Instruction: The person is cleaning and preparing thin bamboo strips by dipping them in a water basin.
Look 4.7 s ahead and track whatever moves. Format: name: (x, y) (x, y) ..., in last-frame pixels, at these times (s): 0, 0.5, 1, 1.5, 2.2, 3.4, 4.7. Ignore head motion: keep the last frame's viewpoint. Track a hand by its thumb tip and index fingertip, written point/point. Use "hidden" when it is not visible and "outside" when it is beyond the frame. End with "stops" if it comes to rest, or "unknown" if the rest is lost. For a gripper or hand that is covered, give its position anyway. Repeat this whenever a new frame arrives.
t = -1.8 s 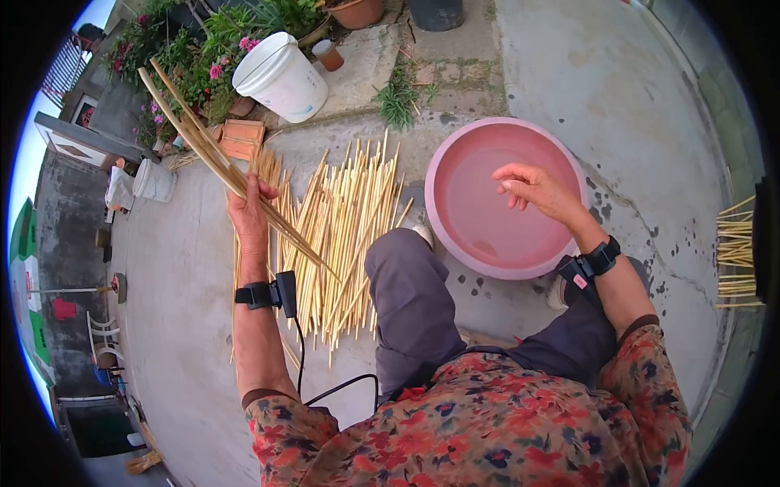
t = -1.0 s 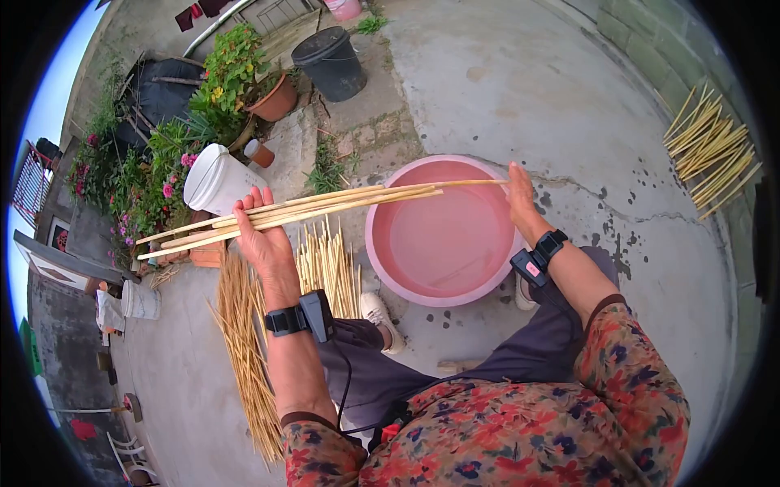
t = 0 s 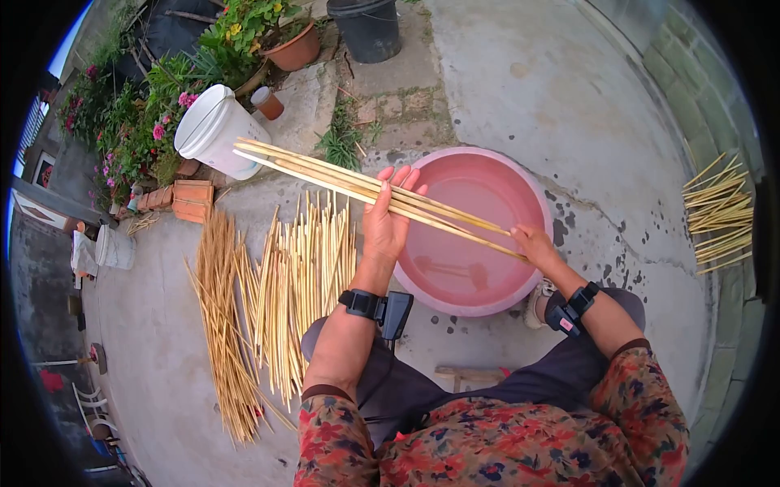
small bunch of bamboo strips: (384, 195) (406, 212) (409, 185) (450, 189) (438, 212) (402, 201) (392, 188)
thin pale bamboo strip: hidden (383, 209) (396, 217) (240, 277) (321, 321) (300, 299) (300, 299)
left hand: (382, 183)/(389, 169) (399, 192)/(409, 175) (393, 194)/(409, 183) (219, 266)/(225, 260) (324, 317)/(317, 311) (407, 190)/(417, 188) (421, 193)/(423, 190)
right hand: (511, 232)/(509, 233) (457, 252)/(453, 250) (468, 234)/(465, 236) (487, 220)/(482, 231) (479, 242)/(478, 248) (464, 237)/(458, 246) (435, 203)/(429, 199)

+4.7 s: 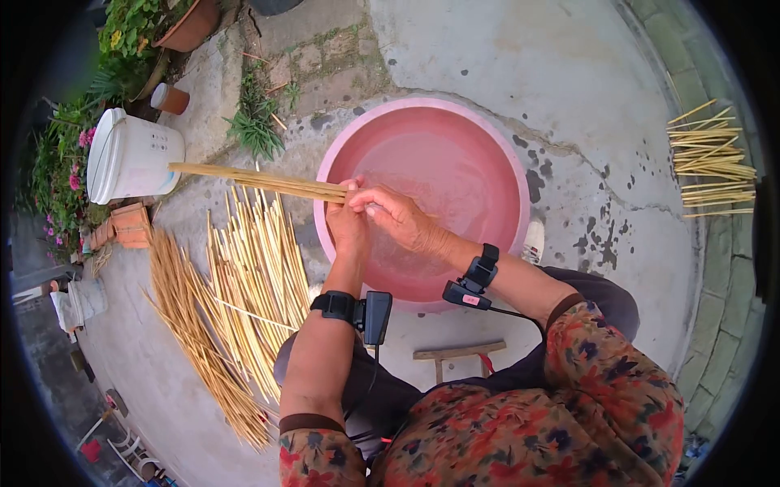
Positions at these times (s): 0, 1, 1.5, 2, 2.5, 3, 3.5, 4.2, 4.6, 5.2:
small bunch of bamboo strips: (311, 190) (332, 182) (316, 181) (315, 208) (358, 196) (354, 200) (327, 204) (345, 220) (330, 234) (338, 239)
left hand: (350, 186)/(352, 181) (335, 179)/(340, 169) (326, 172)/(341, 176) (218, 184)/(243, 175) (345, 188)/(344, 163) (334, 178)/(336, 162) (254, 170)/(272, 164) (261, 178)/(267, 163) (265, 178)/(273, 165) (284, 179)/(292, 173)
right hand: (368, 210)/(359, 204) (429, 217)/(431, 204) (395, 228)/(400, 218) (404, 232)/(408, 222) (367, 225)/(367, 219) (368, 204)/(372, 218) (380, 227)/(377, 235) (384, 221)/(374, 220) (391, 209)/(376, 210) (375, 207)/(358, 212)

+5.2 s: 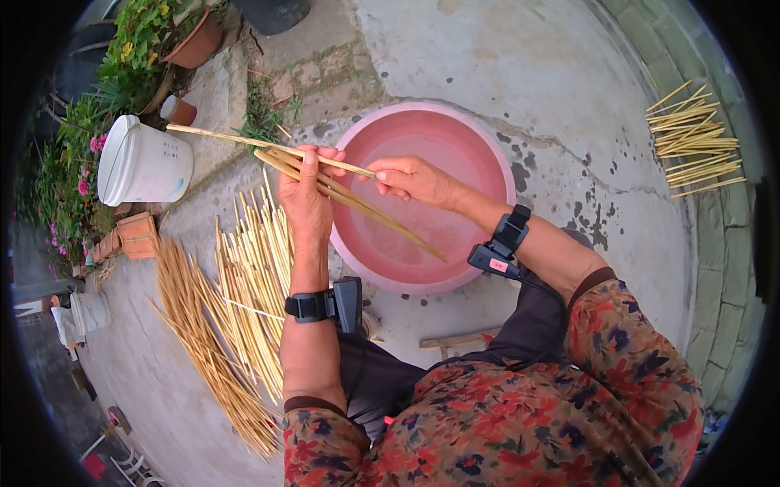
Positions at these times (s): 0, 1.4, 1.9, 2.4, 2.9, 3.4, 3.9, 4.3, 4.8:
left hand: (308, 152)/(313, 149) (305, 150)/(312, 144) (333, 149)/(340, 148) (320, 149)/(325, 152) (325, 151)/(329, 152) (318, 153)/(325, 153) (323, 153)/(330, 156) stops
right hand: (379, 176)/(365, 183) (396, 179)/(383, 181) (377, 174)/(377, 192) (396, 181)/(381, 187) (382, 175)/(385, 193) (380, 174)/(376, 188) (384, 176)/(375, 186) (376, 180)/(372, 184) (390, 175)/(375, 177)

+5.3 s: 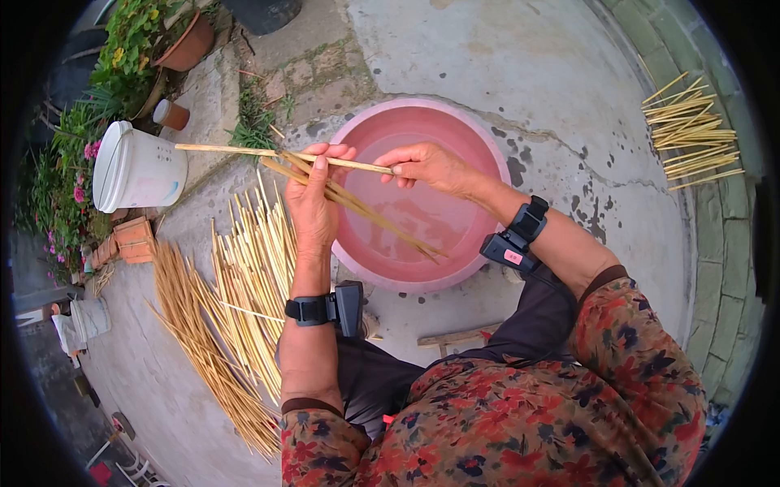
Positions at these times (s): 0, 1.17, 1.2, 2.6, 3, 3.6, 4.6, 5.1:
small bunch of bamboo strips: (351, 203) (347, 205) (346, 205) (346, 193) (358, 198) (374, 202) stops
thin yellow bamboo strip: (286, 155) (300, 169) (302, 169) (400, 116) (431, 168) (408, 196) (394, 185) (398, 177)
left hand: (318, 158)/(324, 146) (264, 164)/(272, 153) (260, 165)/(269, 154) (285, 199)/(285, 197) (308, 230)/(314, 230) (335, 175)/(346, 172) (327, 166)/(345, 158) (342, 163)/(337, 143)
right hand: (393, 170)/(376, 167) (404, 182)/(393, 183) (408, 179)/(395, 181) (461, 145)/(455, 141) (460, 179)/(457, 173) (433, 207)/(428, 193) (425, 194)/(416, 180) (439, 198)/(430, 180)

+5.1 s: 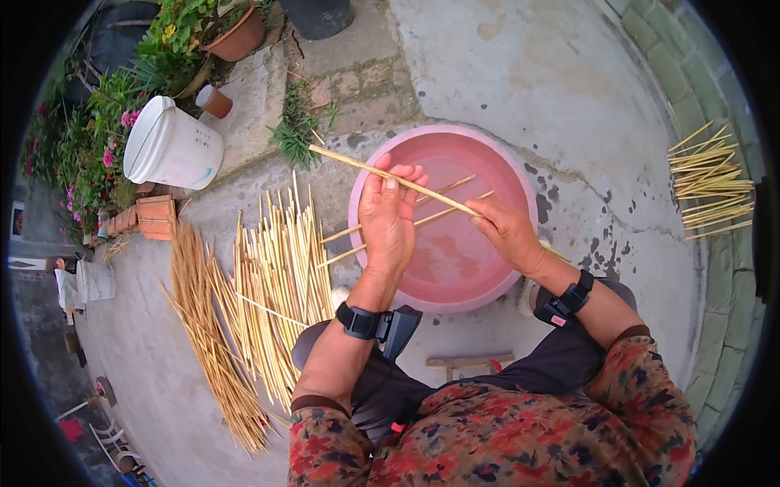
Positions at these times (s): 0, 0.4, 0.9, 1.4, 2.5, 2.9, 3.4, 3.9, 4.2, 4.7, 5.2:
thin yellow bamboo strip: (441, 198) (438, 201) (400, 207) (386, 215) (432, 215) (414, 218) (392, 211) (391, 192) (367, 150) (380, 142) (371, 139)
left hand: (393, 177)/(389, 157) (368, 168)/(379, 151) (372, 186)/(385, 185) (341, 206)/(350, 206) (396, 180)/(406, 178) (325, 172)/(355, 175) (265, 179)/(290, 173) (372, 182)/(386, 173) (428, 190)/(424, 170) (431, 189)/(430, 167) (433, 189)/(431, 167)
right hand: (476, 224)/(470, 206) (477, 229)/(469, 208) (442, 225)/(437, 210) (492, 211)/(492, 208) (433, 226)/(429, 215) (436, 234)/(436, 229) (428, 221)/(425, 215) (450, 210)/(445, 203) (444, 199)/(436, 201) (449, 211)/(436, 196) (446, 206)/(437, 193)

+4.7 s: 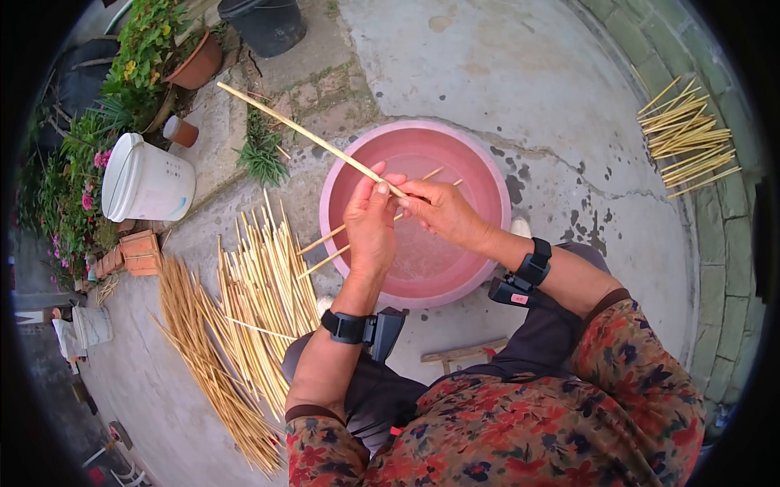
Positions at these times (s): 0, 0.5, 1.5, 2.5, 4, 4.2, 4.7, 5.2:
thin yellow bamboo strip: (329, 147) (320, 146) (322, 161) (325, 156) (367, 208) (382, 195) (376, 197) (428, 207)
left hand: (385, 185)/(382, 164) (387, 185)/(384, 164) (358, 187)/(359, 165) (384, 189)/(383, 171) (252, 189)/(260, 175) (271, 186)/(277, 170) (284, 179)/(283, 160) (395, 193)/(404, 186)
right hand: (406, 204)/(392, 192) (403, 200)/(393, 189) (401, 222)/(389, 204) (403, 216)/(389, 196) (444, 227)/(434, 214) (464, 211)/(453, 195) (459, 222)/(448, 204) (454, 216)/(445, 201)

